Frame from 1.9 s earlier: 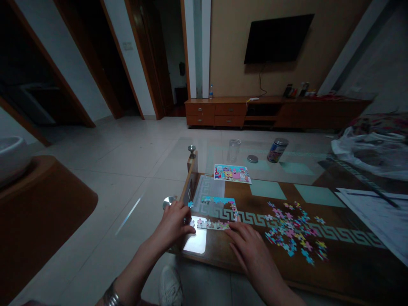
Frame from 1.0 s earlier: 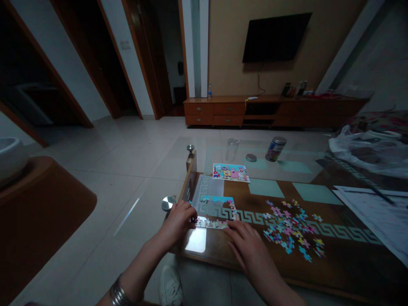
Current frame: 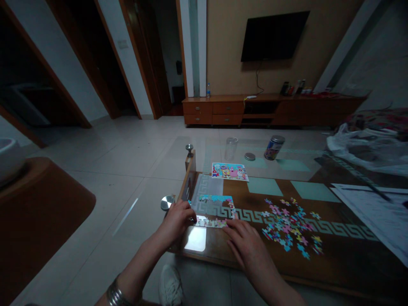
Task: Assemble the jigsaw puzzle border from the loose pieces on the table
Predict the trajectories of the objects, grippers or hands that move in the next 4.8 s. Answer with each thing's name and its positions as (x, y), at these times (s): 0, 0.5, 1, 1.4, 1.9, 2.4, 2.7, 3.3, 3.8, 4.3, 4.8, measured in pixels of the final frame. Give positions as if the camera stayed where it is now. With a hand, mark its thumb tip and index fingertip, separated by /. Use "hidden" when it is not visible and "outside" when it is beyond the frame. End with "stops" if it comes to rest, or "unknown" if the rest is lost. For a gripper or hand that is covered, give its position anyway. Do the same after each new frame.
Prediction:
blue puzzle piece: (191, 220) (183, 218) (183, 217) (182, 219) (189, 220) (187, 219) (186, 219) (185, 219) (183, 219) stops
left hand: (190, 220)/(196, 222) (179, 209)/(183, 211) (179, 210)/(183, 211) (177, 210)/(182, 211) (185, 220)/(190, 222) (187, 226)/(190, 226) (183, 221)/(186, 221) (189, 228)/(194, 229) (180, 221)/(186, 220) (173, 223)/(177, 217) (174, 221)/(178, 217)
right hand: (234, 238)/(222, 230) (234, 238)/(223, 230) (236, 239)/(221, 230) (230, 237)/(219, 227) (240, 226)/(230, 218) (245, 229)/(235, 220) (246, 229)/(235, 219) (247, 230)/(235, 217) (248, 228)/(237, 219) (245, 233)/(242, 239) (245, 233)/(242, 238)

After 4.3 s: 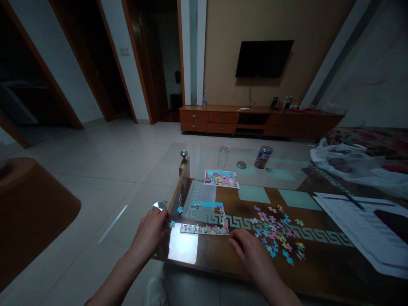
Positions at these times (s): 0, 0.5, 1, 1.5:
left hand: (163, 229)/(168, 223) (164, 227)/(168, 222) (166, 227)/(170, 223) (166, 219)/(172, 216)

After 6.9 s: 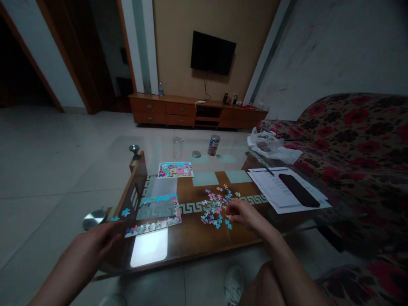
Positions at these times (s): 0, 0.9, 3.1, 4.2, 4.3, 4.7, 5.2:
multicolored puzzle piece: hidden hidden (194, 231) (222, 202) (225, 201) (203, 204) (137, 219)
right hand: (232, 219)/(229, 217) (232, 215)/(231, 214) (198, 234)/(194, 232) (226, 203)/(227, 203) (226, 202)/(226, 203) (204, 200)/(203, 202) (143, 218)/(139, 221)

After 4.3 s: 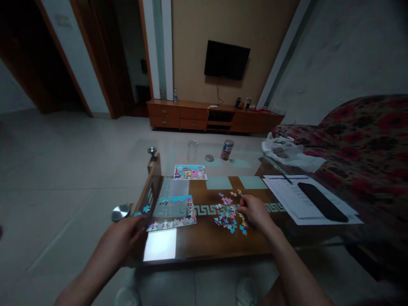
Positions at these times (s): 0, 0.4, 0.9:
multicolored puzzle piece: (238, 207) (217, 207) (158, 216)
left hand: (140, 229)/(148, 223) (146, 225)/(150, 220) (156, 221)/(159, 216)
right hand: (240, 208)/(240, 208) (218, 204)/(217, 206) (163, 216)/(159, 218)

